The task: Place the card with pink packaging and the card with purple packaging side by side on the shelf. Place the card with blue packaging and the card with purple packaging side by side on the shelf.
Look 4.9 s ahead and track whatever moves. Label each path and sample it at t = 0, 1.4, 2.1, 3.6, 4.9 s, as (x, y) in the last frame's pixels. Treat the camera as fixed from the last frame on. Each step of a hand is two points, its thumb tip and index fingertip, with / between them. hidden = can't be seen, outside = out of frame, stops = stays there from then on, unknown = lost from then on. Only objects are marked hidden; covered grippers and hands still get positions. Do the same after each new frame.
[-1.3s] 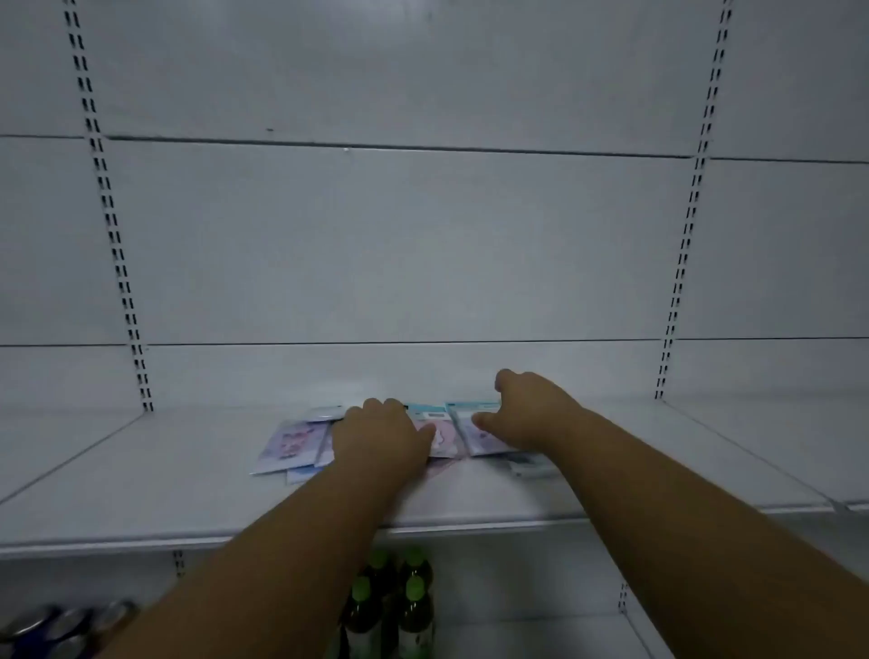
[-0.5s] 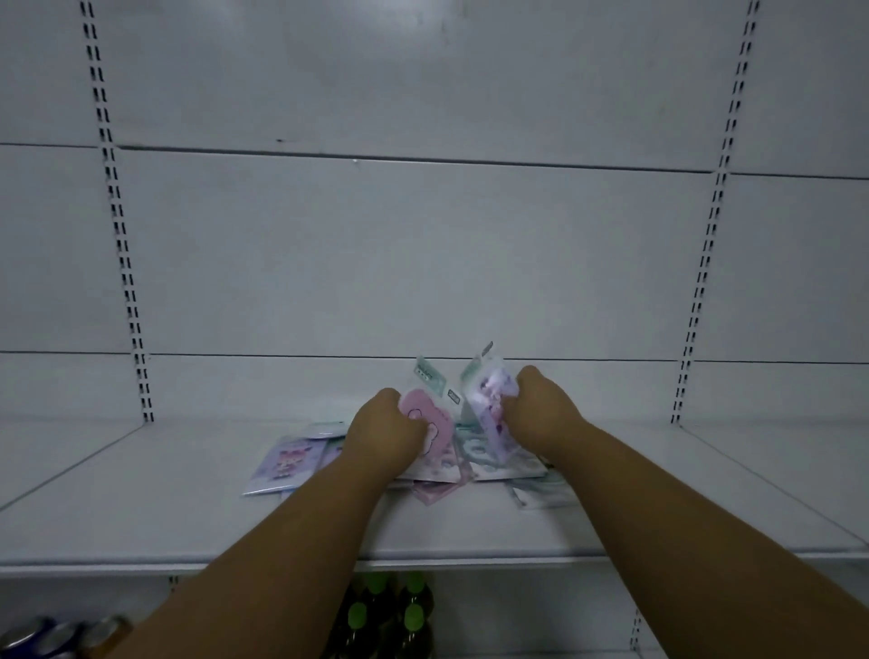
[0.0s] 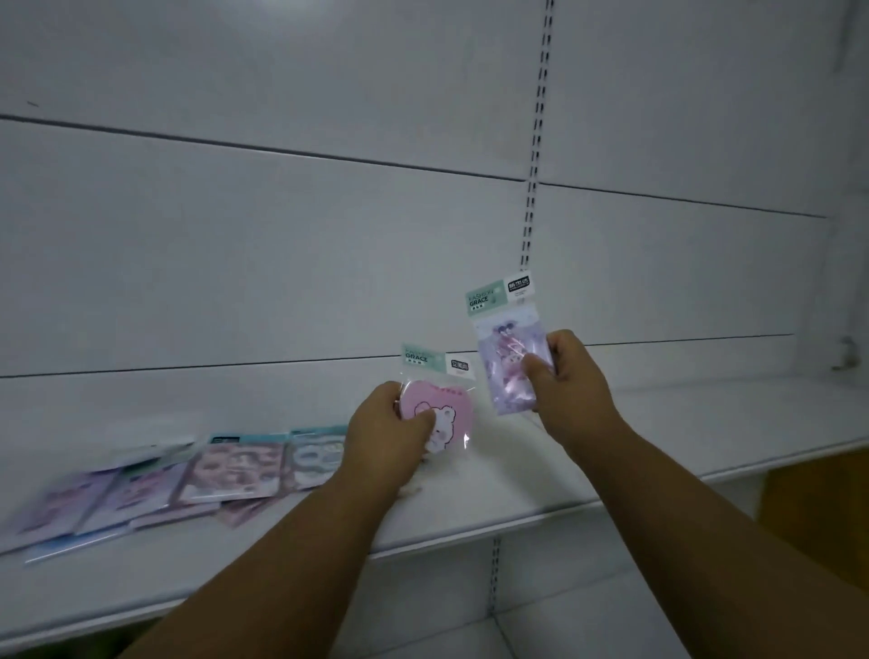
pink heart-shaped card packet: (437, 406) (649, 417) (649, 418) hidden hidden
purple cartoon notebook packet: (512, 353) (719, 396) (716, 410) hidden hidden
blue cartoon card packet: (318, 459) hidden hidden (353, 445) (603, 376)
purple cat notebook packet: hidden (504, 422) (504, 422) (381, 444) (661, 349)
left hand: (427, 416)/(425, 404) (648, 415)/(625, 404) (646, 406)/(635, 405) (361, 454)/(311, 449) (588, 400)/(573, 389)
right hand: (528, 350)/(533, 356) (720, 390)/(729, 392) (725, 401)/(722, 397) (385, 428)/(396, 421) (682, 352)/(683, 349)

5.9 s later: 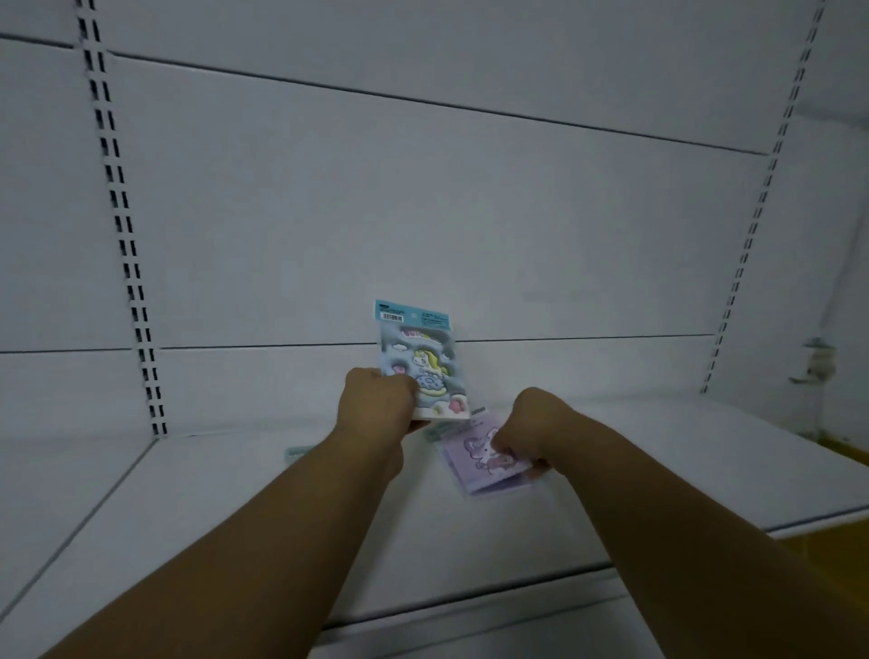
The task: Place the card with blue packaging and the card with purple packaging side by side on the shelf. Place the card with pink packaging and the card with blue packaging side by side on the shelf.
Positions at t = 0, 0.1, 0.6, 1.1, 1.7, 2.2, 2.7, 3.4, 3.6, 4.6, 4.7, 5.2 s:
blue cartoon card packet: (421, 361) (432, 370) (549, 383) (612, 430) (608, 447) stops
pink unicorn card packet: outside outside outside outside outside outside outside outside outside outside outside (342, 379)
blue cartoon card packet: outside outside outside outside outside outside outside outside outside outside outside (457, 416)
left hand: (416, 385)/(404, 377) (427, 394)/(418, 385) (555, 407)/(542, 400) (618, 436)/(593, 426) (596, 427)/(567, 414) outside outside outside outside outside outside (333, 375)/(343, 360)
right hand: (503, 450)/(514, 443) (502, 456)/(523, 446) (580, 368)/(577, 391) (624, 412)/(634, 417) (591, 377)/(585, 360) outside/(27, 403) outside outside outside outside outside (500, 396)/(500, 392)

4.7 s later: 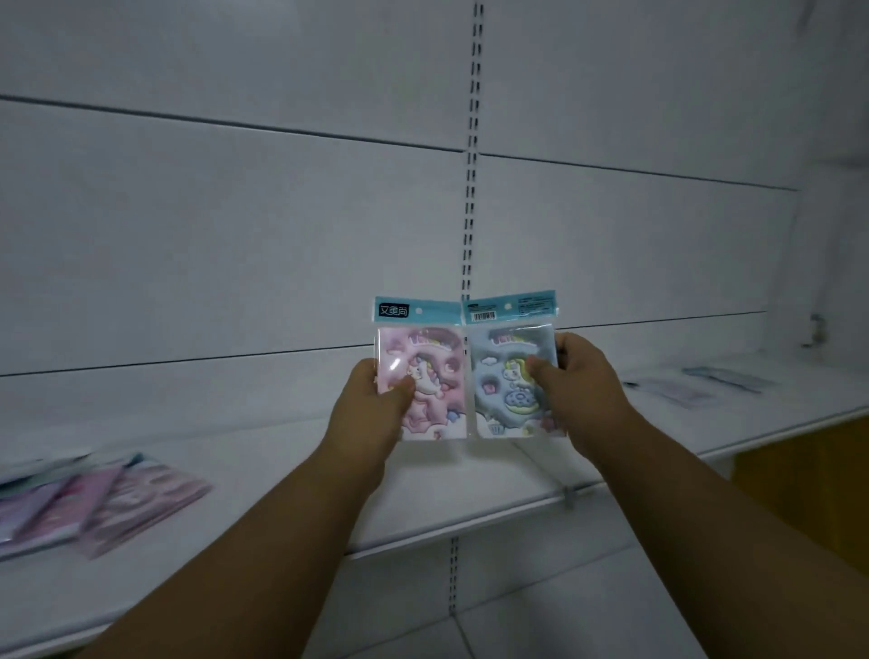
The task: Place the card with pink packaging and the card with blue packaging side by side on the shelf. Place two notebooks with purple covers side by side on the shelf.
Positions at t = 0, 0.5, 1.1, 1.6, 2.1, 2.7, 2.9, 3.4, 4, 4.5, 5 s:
pink unicorn card packet: (421, 370) (670, 330) (734, 321) (734, 332) (755, 340) (756, 373) stops
blue cartoon card packet: (515, 365) (745, 341) (790, 336) (774, 367) (827, 372) (827, 372) (827, 372) hidden hidden hidden hidden
purple cartoon girl notebook: outside outside outside outside outside outside outside outside outside outside (30, 507)
left hand: (408, 374)/(405, 365) (661, 330)/(660, 323) (725, 325)/(728, 322) (726, 336)/(720, 337) (759, 340)/(732, 341) (741, 366)/(712, 368) (737, 361)/(714, 363) (635, 387)/(607, 384) (205, 554)/(154, 557) outside outside
right hand: (532, 355)/(531, 358) (746, 335)/(742, 333) (777, 336)/(776, 338) (733, 365)/(742, 360) (753, 332)/(751, 346) (745, 365)/(767, 362) (745, 354)/(745, 351) (649, 335)/(632, 319) (219, 422)/(222, 399) outside/(37, 459) outside

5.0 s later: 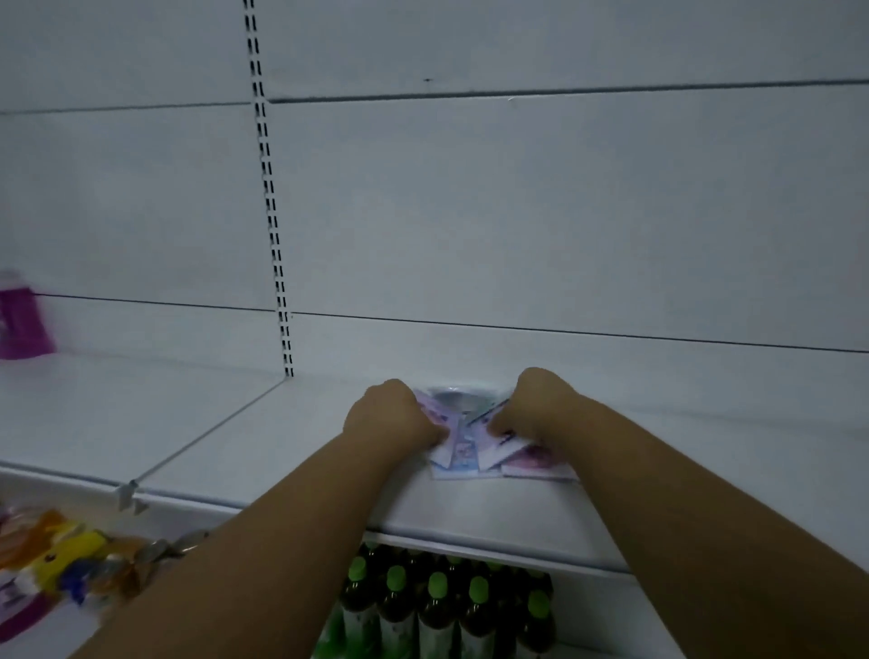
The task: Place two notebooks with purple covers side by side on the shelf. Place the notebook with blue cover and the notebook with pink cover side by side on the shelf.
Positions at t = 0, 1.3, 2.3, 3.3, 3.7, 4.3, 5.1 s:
purple cartoon girl notebook: (436, 427) outside outside outside stops
purple cartoon girl notebook: (497, 435) outside outside outside outside outside outside
left hand: (436, 425)/(415, 427) outside outside outside outside outside (581, 469)/(555, 471)
right hand: (499, 425)/(520, 418) outside outside outside outside outside (610, 390)/(604, 381)

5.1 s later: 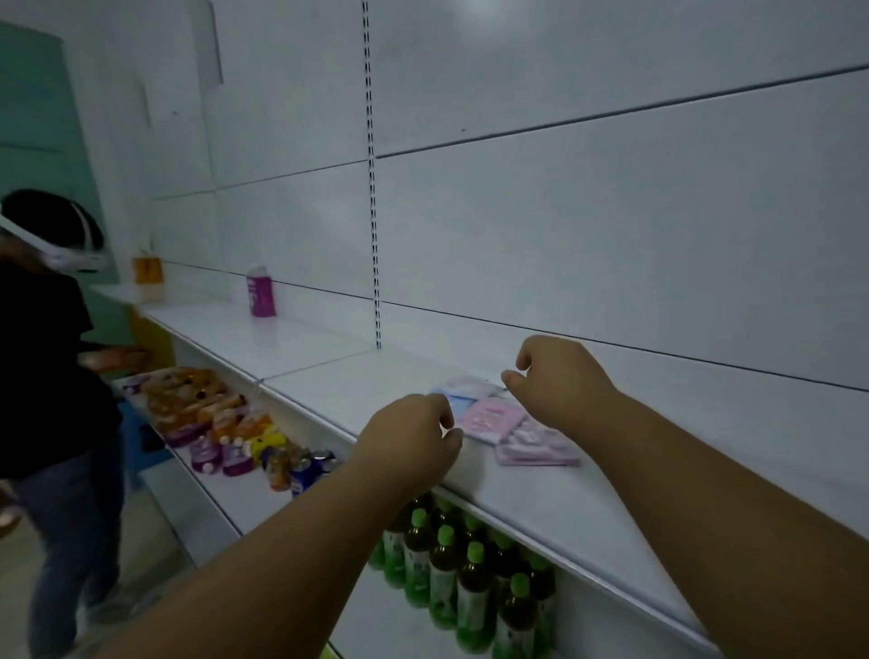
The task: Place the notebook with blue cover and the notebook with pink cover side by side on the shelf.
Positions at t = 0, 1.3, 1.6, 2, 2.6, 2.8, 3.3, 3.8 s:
blue cartoon notebook: (459, 405) (414, 408) (402, 412) (409, 404) (651, 406) outside hidden hidden
pink cartoon girl notebook: (490, 419) (477, 371) (480, 372) (486, 379) (784, 382) outside hidden hidden
left hand: (460, 420)/(448, 419) (404, 402)/(393, 385) (404, 393)/(384, 392) (406, 407)/(389, 398) (649, 410)/(642, 393) outside unknown
right hand: (508, 369)/(522, 366) (475, 364)/(484, 363) (479, 364)/(484, 364) (488, 370)/(494, 370) (806, 393)/(820, 383) outside unknown

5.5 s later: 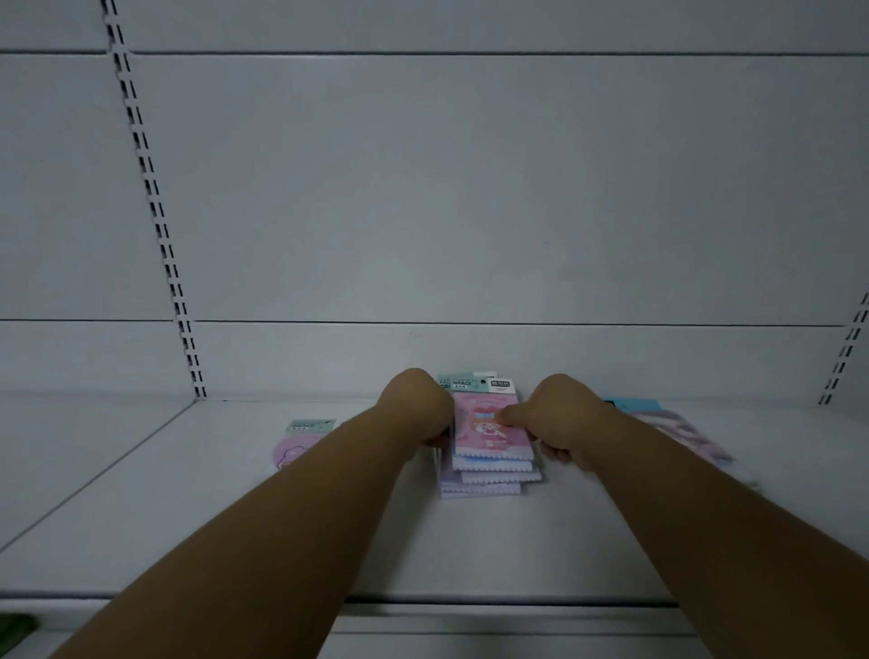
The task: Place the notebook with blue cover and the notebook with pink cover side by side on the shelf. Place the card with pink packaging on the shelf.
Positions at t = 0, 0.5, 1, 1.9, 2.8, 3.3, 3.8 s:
pink cartoon girl notebook: (487, 421) (479, 428) hidden hidden hidden hidden outside
left hand: (443, 405)/(443, 415) (410, 404)/(411, 400) outside outside outside outside outside
right hand: (495, 414)/(524, 427) (463, 384)/(498, 384) outside outside outside outside outside

